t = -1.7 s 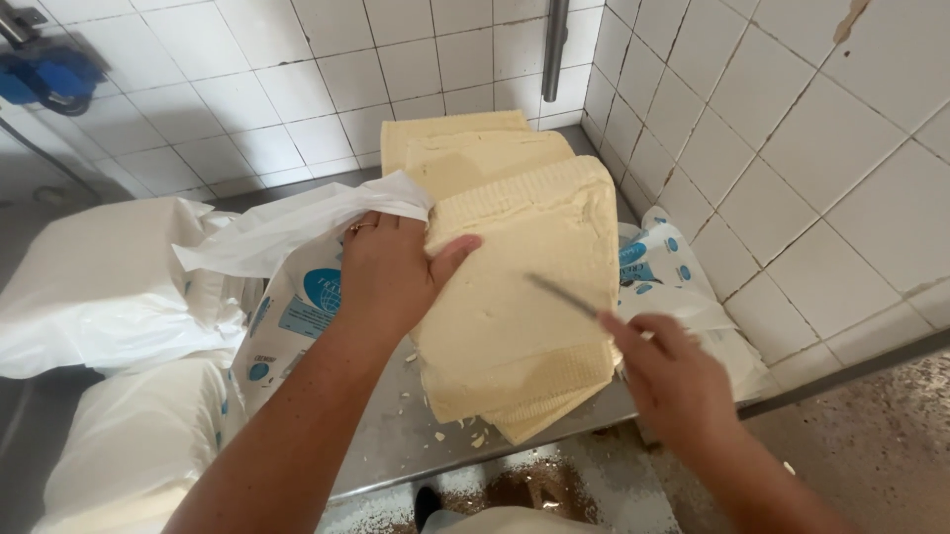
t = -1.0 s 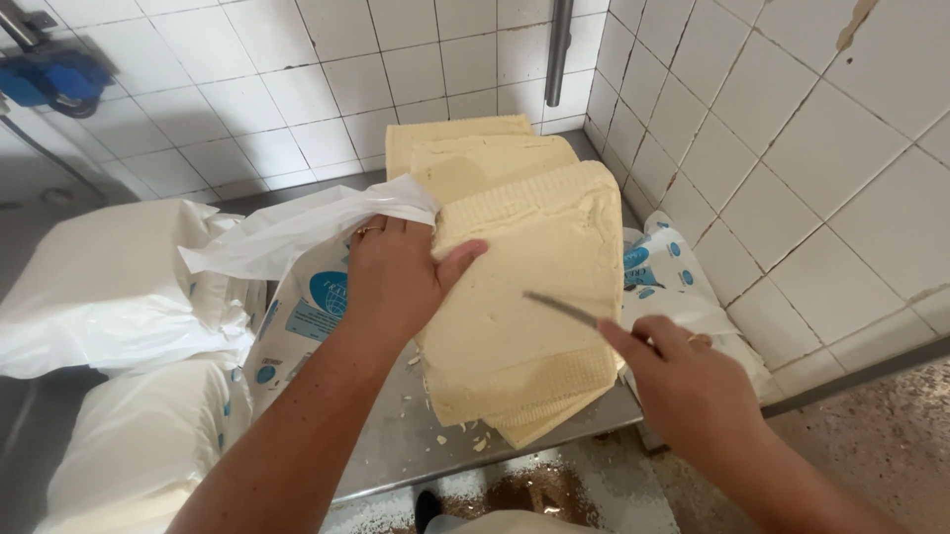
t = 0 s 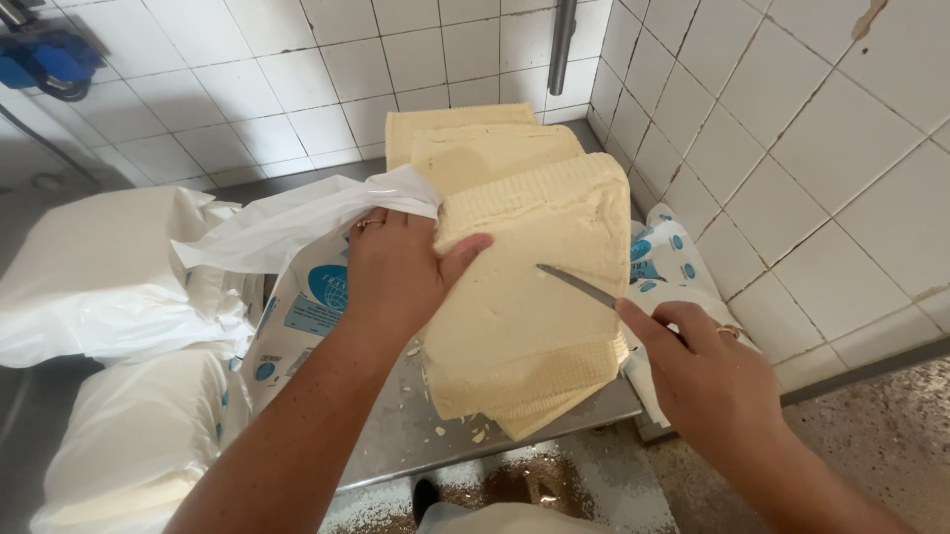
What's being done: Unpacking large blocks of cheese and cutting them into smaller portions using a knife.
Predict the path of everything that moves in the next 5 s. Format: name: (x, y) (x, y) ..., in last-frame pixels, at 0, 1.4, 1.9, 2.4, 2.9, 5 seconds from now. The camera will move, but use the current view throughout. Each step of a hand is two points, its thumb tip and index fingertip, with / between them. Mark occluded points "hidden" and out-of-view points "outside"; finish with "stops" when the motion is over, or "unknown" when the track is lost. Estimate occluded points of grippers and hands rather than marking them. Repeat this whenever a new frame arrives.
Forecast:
black-handled knife: (609, 301) (604, 304) (648, 500) (618, 497) (623, 370) (552, 192)
large pale yellow cheese block: (525, 273) (524, 271) (530, 264) (526, 269) (527, 266) (476, 268)
left hand: (483, 241)/(427, 211) (483, 241)/(429, 215) (481, 241)/(430, 215) (474, 241)/(425, 215) (475, 236)/(427, 208) (131, 182)/(74, 218)
right hand: (672, 351)/(628, 311) (665, 355)/(624, 314) (661, 499)/(650, 508) (630, 496)/(620, 496) (644, 406)/(636, 376) (537, 194)/(533, 169)

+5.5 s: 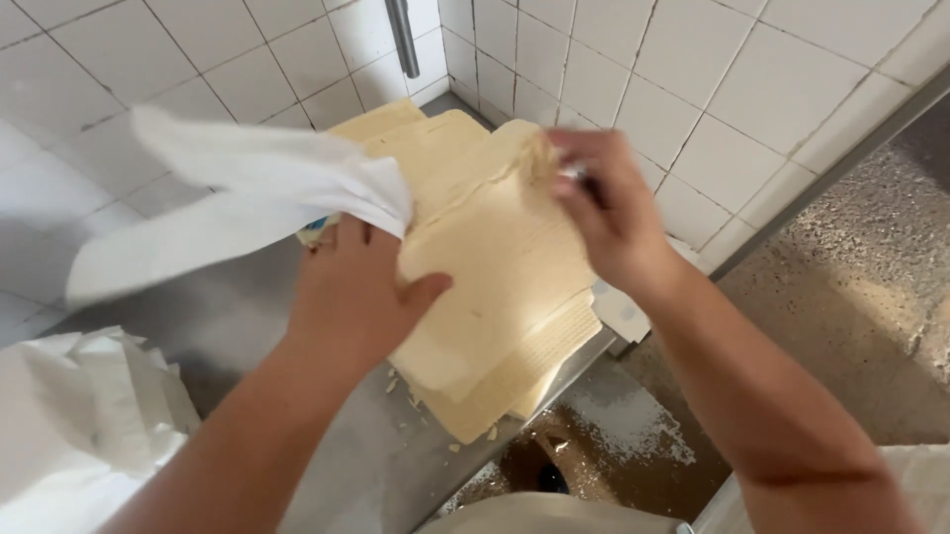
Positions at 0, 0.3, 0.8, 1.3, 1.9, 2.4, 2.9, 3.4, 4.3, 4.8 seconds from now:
black-handled knife: (579, 177) (595, 246) (611, 316) (593, 334) (585, 345) (595, 329) (553, 374) (609, 424) (657, 388) (612, 325)
white plastic bag with blue print: (252, 200) (286, 229) (276, 254) (270, 264) (269, 269) (273, 268) (269, 267) (273, 272) (279, 269) (278, 278)
left hand: (443, 281)/(390, 221) (455, 275)/(384, 246) (455, 278)/(375, 242) (454, 281)/(381, 245) (451, 283)/(375, 240) (451, 281)/(374, 261) (449, 282)/(369, 253) (448, 282)/(369, 267) (442, 288)/(359, 288) (438, 280)/(363, 233)
right hand: (562, 180)/(553, 144) (648, 330)/(632, 302) (630, 352)/(614, 322) (620, 359)/(597, 332) (613, 375)/(592, 346) (614, 363)/(601, 328) (581, 404)/(561, 374) (608, 432)/(578, 418) (666, 401)/(643, 397) (641, 334)/(624, 325)

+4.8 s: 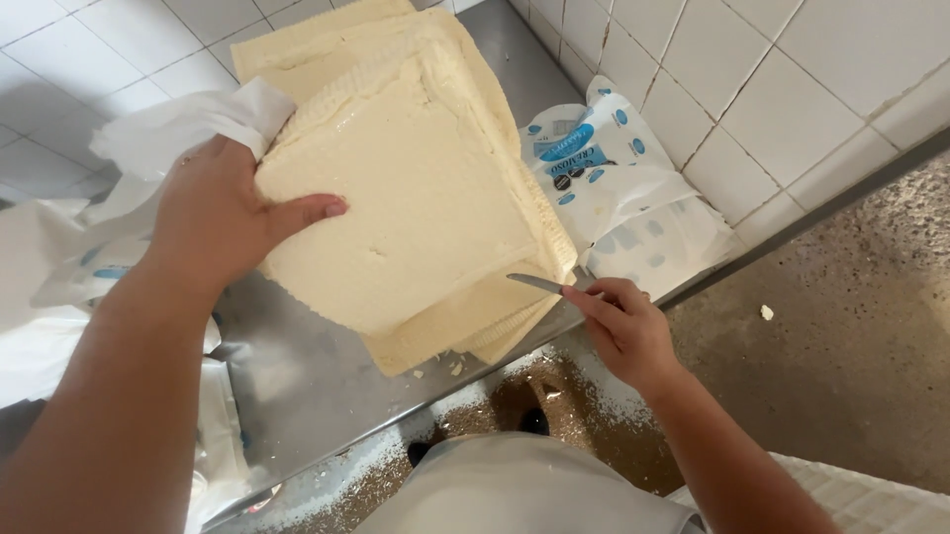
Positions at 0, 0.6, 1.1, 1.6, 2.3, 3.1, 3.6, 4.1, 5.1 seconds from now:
black-handled knife: (560, 289) (482, 270) (525, 262) (486, 357) (513, 298) (494, 325) (494, 207) (476, 295) (574, 156)
white plastic bag with blue print: (145, 171) (138, 183) (125, 197) (123, 203) (127, 201) (134, 204) (139, 205) (139, 186) (211, 165)
left hand: (339, 203)/(276, 138) (342, 202)/(254, 191) (342, 201)/(270, 133) (346, 199)/(276, 154) (343, 201)/(267, 136) (345, 203)/(268, 144) (315, 166)/(281, 157) (295, 166)/(286, 161) (354, 227)/(295, 173)
right hand: (593, 306)/(570, 292) (552, 278)/(505, 270) (587, 283)/(534, 256) (472, 356)/(462, 339) (541, 334)/(521, 300) (530, 352)/(502, 321) (528, 254)/(508, 207) (495, 307)/(471, 290) (585, 167)/(565, 147)

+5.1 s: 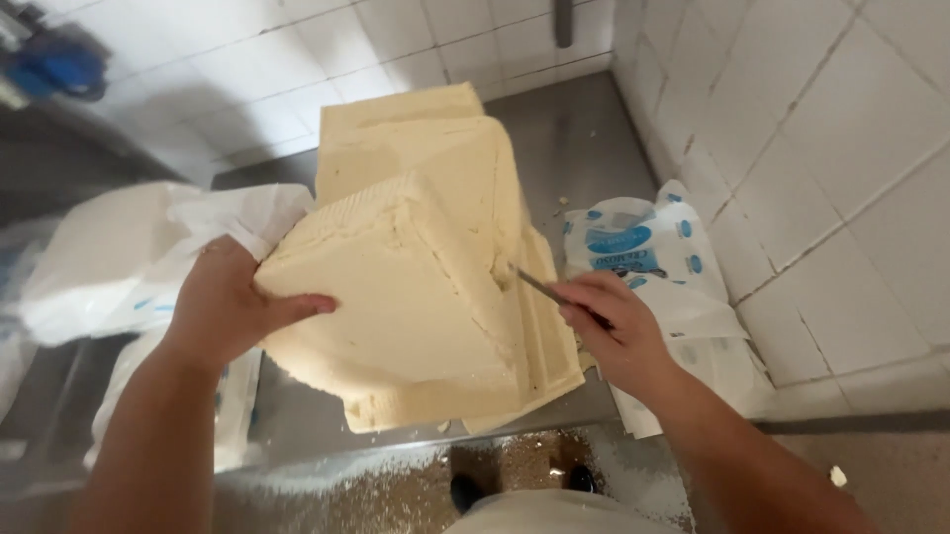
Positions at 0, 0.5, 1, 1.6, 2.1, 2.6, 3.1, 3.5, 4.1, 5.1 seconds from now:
black-handled knife: (558, 298) (542, 328) (549, 355) (549, 378) (542, 361) (540, 365) (592, 472) (616, 459) (544, 359) (559, 329)
large pale yellow cheese block: (393, 294) (386, 294) (383, 295) (381, 296) (377, 295) (374, 295) (371, 295) (361, 292) (366, 297) (371, 298)
white plastic bag with blue print: (230, 237) (197, 261) (190, 268) (187, 273) (195, 267) (193, 268) (200, 268) (199, 263) (192, 271) (198, 273)
left hand: (332, 310)/(305, 247) (328, 316)/(301, 232) (325, 317)/(295, 233) (322, 323)/(290, 236) (317, 327)/(291, 259) (314, 328)/(285, 249) (318, 329)/(287, 275) (308, 325)/(262, 287) (307, 333)/(269, 280) (317, 330)/(286, 256)
right hand: (566, 312)/(551, 287) (561, 342)/(538, 324) (564, 365)/(537, 350) (559, 392)/(544, 373) (552, 374)/(540, 358) (549, 376)/(536, 362) (613, 479)/(601, 484) (605, 455)/(610, 462) (550, 378)/(537, 343) (580, 321)/(543, 329)

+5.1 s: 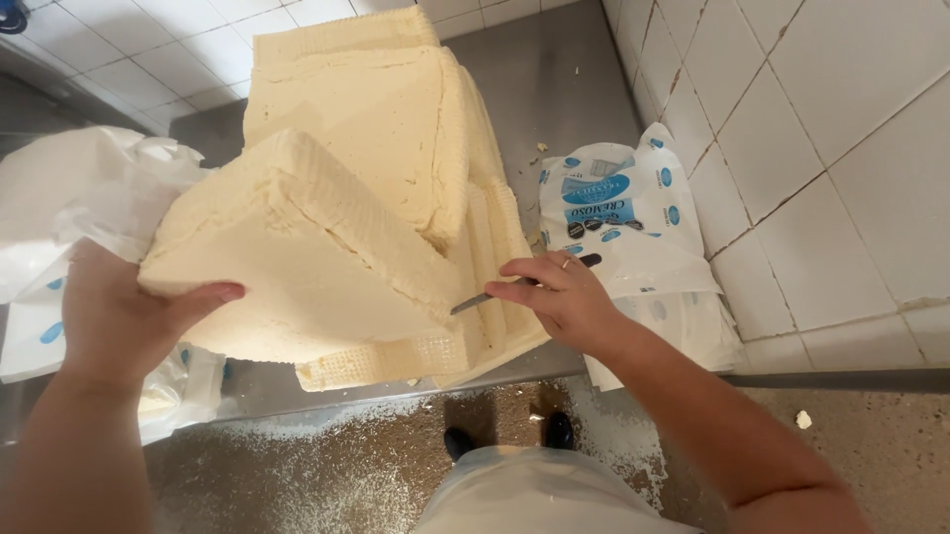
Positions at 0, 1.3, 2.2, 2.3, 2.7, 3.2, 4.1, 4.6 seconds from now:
black-handled knife: (512, 286) (500, 299) (399, 206) (407, 215) (408, 217) (506, 287) (592, 348) hidden
large pale yellow cheese block: (301, 255) (301, 255) (308, 263) (310, 263) (310, 261) (315, 270) (298, 287) (222, 305)
white plastic bag with blue print: (82, 230) (83, 234) (60, 275) (61, 275) (51, 282) (63, 276) (45, 288) outside
left hand: (238, 291)/(195, 209) (236, 288)/(190, 201) (251, 296)/(178, 218) (250, 295)/(171, 217) (258, 295)/(171, 213) (254, 306)/(199, 223) (248, 306)/(178, 205) (116, 322)/(131, 235)
right hand: (536, 278)/(493, 287) (533, 309)/(502, 301) (456, 221)/(404, 204) (466, 218)/(414, 205) (460, 220)/(411, 213) (598, 412)/(578, 415) (584, 338)/(588, 331) (507, 224)/(495, 199)

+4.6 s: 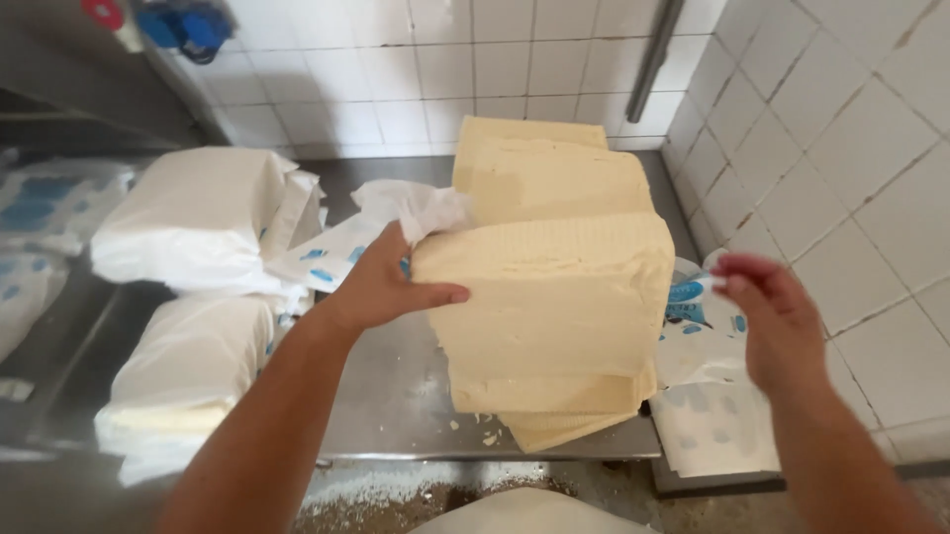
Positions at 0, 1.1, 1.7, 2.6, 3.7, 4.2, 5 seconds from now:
large pale yellow cheese block: (542, 297) (518, 291) (558, 439) (561, 384) (563, 309) (564, 298) hidden
white plastic bag with blue print: (364, 234) (360, 234) (362, 391) (385, 333) (559, 180) (575, 262) (592, 409)
left hand: (468, 291)/(457, 231) (452, 303)/(433, 227) outside/(461, 438) (486, 437)/(473, 353) (478, 319)/(440, 273) (448, 302)/(429, 302) (456, 362)/(463, 338)
right hand: (734, 283)/(727, 263) (598, 314)/(599, 256) outside (629, 424)/(682, 357) (686, 197)/(689, 187) (681, 365)/(692, 357) (645, 367)/(666, 314)

